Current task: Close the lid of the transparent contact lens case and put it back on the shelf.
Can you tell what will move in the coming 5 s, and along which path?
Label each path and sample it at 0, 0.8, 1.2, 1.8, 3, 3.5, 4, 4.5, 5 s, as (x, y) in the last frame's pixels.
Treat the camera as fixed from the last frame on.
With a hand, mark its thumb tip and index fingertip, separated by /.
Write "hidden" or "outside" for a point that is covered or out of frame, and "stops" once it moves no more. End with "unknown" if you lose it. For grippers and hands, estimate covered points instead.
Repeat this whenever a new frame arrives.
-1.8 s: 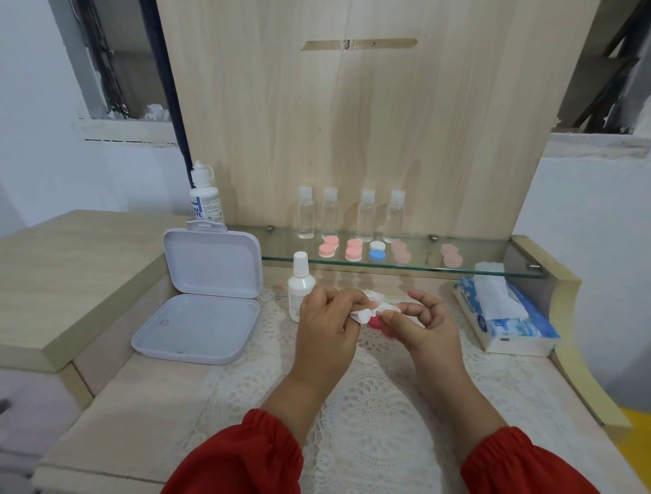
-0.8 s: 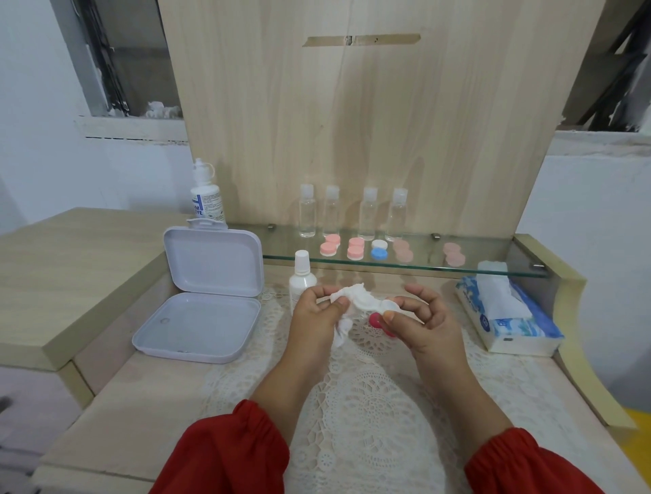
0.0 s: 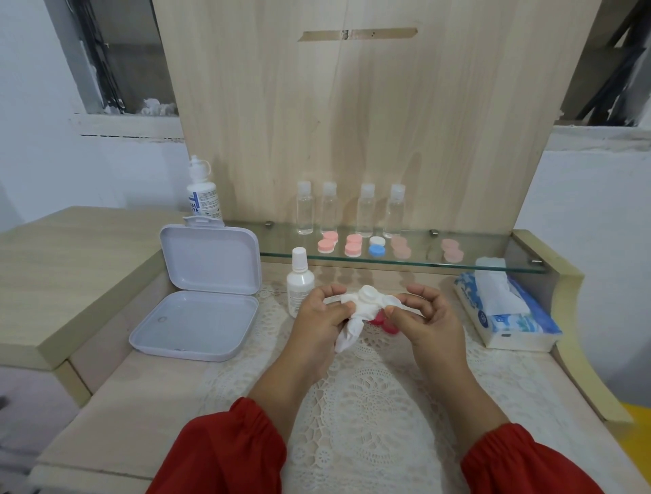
white contact lens case base: (378, 298) (366, 292) (373, 301) (375, 311) (366, 307) (367, 308) (373, 310) (371, 310) (368, 307)
crumpled white tissue: (355, 316) (359, 319) (383, 320) (388, 324) (403, 289) (384, 314) (412, 294) (391, 314) (383, 311)
left hand: (353, 305)/(349, 288) (364, 305)/(361, 284) (369, 313)/(371, 292) (371, 324)/(376, 303) (365, 319)/(365, 298) stops
right hand: (386, 310)/(402, 288) (360, 325)/(376, 294) (391, 312)/(380, 304) (394, 310)/(381, 306) (413, 292)/(413, 289) (372, 323)/(374, 297) (403, 299)/(409, 289) (379, 325)/(382, 299) (377, 318)/(375, 306)

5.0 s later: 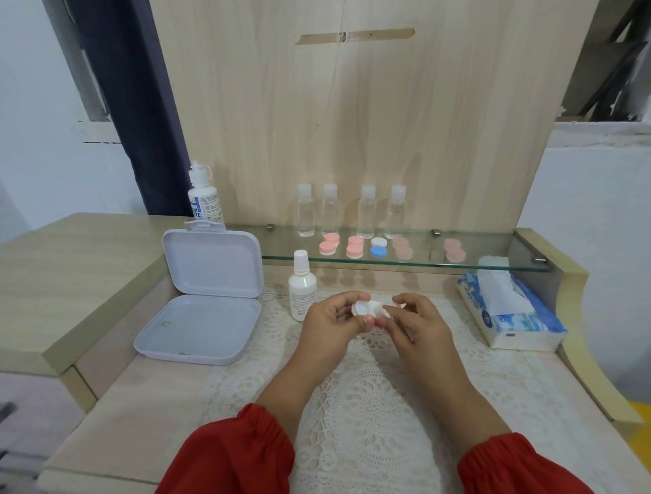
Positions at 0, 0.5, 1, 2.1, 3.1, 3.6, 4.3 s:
crumpled white tissue: (386, 313) (387, 314) (387, 305) (381, 316) (398, 315) (390, 333) (384, 341)
right hand: (380, 319)/(377, 307) (384, 320)/(378, 313) (398, 306)/(393, 298) (383, 322)/(381, 313) (377, 327)/(395, 302) (396, 306)/(375, 311) (391, 310)/(386, 301)

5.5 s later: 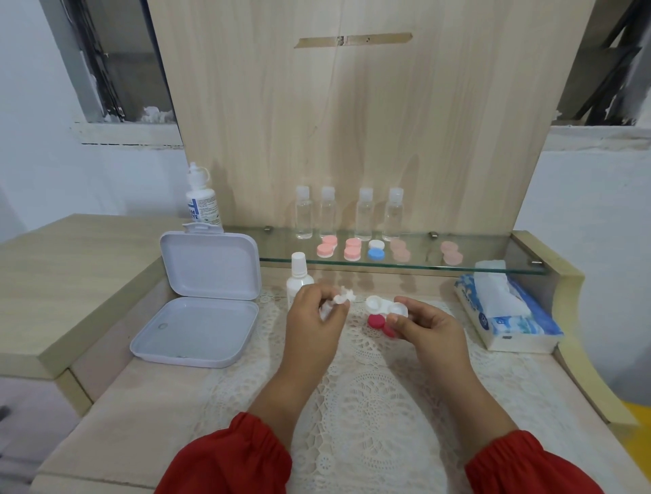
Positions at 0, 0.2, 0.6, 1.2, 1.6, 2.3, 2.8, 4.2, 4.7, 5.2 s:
white contact lens case base: (387, 307) (383, 310) (384, 318) (384, 315) (380, 319) (384, 317) (380, 319) (379, 315) (380, 310) (383, 307)
crumpled white tissue: (344, 297) (353, 301) (363, 317) (369, 306) (355, 322) (364, 318) (363, 323) (346, 319) (335, 310) (329, 297)
left hand: (344, 301)/(343, 301) (348, 308)/(351, 305) (366, 323)/(371, 317) (367, 324)/(376, 316) (368, 314)/(377, 316) (368, 324)/(367, 314) (373, 322)/(367, 311) (365, 320)/(353, 307) (331, 289)/(332, 286) (343, 306)/(344, 291)
right hand: (388, 317)/(393, 297) (382, 319)/(389, 298) (379, 325)/(383, 305) (380, 322)/(385, 302) (371, 329)/(377, 308) (380, 325)/(387, 304) (375, 329)/(381, 307) (378, 322)/(382, 303) (382, 319)/(386, 300) (385, 315)/(391, 297)

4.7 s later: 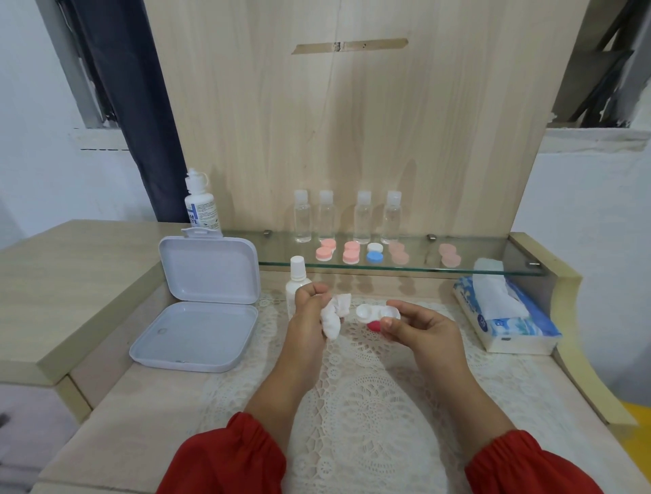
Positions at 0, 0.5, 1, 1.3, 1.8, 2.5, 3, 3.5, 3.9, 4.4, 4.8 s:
white contact lens case base: (378, 313) (381, 310) (382, 309) (382, 309) (378, 313) (376, 315) (379, 316) (378, 327) (370, 317) (371, 312) (372, 311)
crumpled white tissue: (334, 314) (328, 301) (325, 304) (335, 306) (344, 305) (354, 311) (366, 313) (366, 321) (344, 330) (354, 325) (354, 325)
left hand: (330, 292)/(331, 289) (342, 309)/(343, 294) (343, 300)/(327, 308) (344, 310)/(343, 292) (353, 307)/(353, 291) (355, 304)/(363, 316) (369, 314)/(380, 303) (371, 316)/(383, 327) (351, 313)/(356, 311) (357, 317)/(358, 302) (353, 317)/(352, 302)
right hand: (381, 322)/(385, 303) (383, 318)/(390, 299) (384, 318)/(390, 298) (385, 318)/(392, 297) (377, 323)/(383, 302) (376, 327)/(382, 304) (377, 325)/(379, 306) (370, 342)/(369, 321) (374, 331)/(377, 306) (374, 326)/(379, 307) (376, 324)/(381, 303)

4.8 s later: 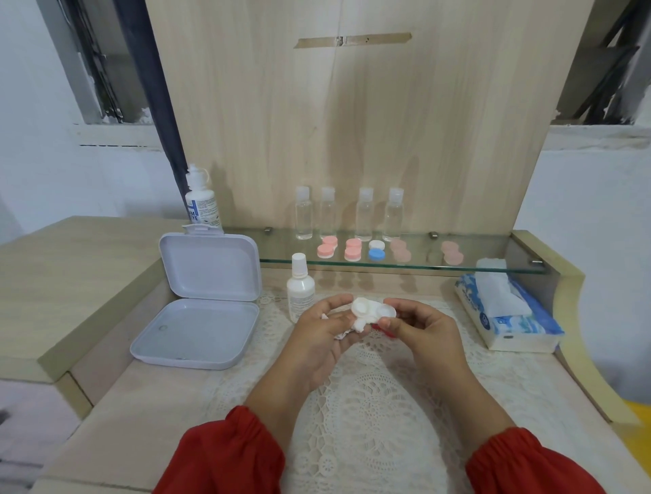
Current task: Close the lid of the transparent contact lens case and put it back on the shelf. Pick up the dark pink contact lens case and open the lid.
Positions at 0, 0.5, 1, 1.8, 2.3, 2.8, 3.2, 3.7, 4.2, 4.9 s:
white contact lens case base: (374, 309) (376, 307) (384, 303) (381, 319) (376, 314) (370, 329) (367, 347) stops
crumpled white tissue: (356, 323) (347, 304) (351, 304) (363, 325) (357, 298) (344, 322) (328, 322) (285, 363) hidden hidden
left hand: (355, 315)/(354, 300) (344, 305)/(341, 291) (348, 305)/(342, 288) (368, 322)/(369, 312) (352, 294)/(363, 297) (351, 312)/(352, 318) (322, 309)/(325, 314) (269, 303)/(295, 318) outside outside
right hand: (378, 322)/(383, 301) (379, 322)/(386, 300) (387, 317)/(393, 298) (379, 326)/(385, 308) (379, 323)/(385, 301) (364, 339)/(366, 316) (365, 356)/(372, 340) (356, 319)/(354, 307) (43, 421)/(20, 420) outside

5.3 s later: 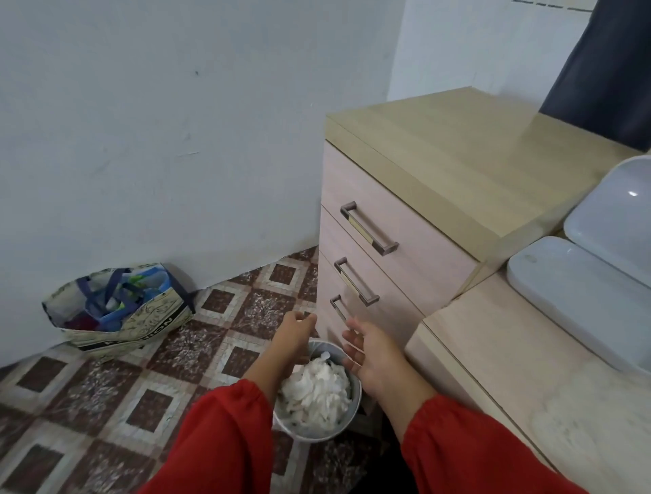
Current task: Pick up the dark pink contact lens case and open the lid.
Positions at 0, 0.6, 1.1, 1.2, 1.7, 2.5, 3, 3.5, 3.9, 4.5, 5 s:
left hand: (313, 313)/(306, 316) (341, 262)/(338, 238) (647, 256)/outside outside outside outside outside outside outside outside outside
right hand: (351, 319)/(341, 323) (374, 279)/(348, 272) outside outside outside outside outside outside outside outside outside

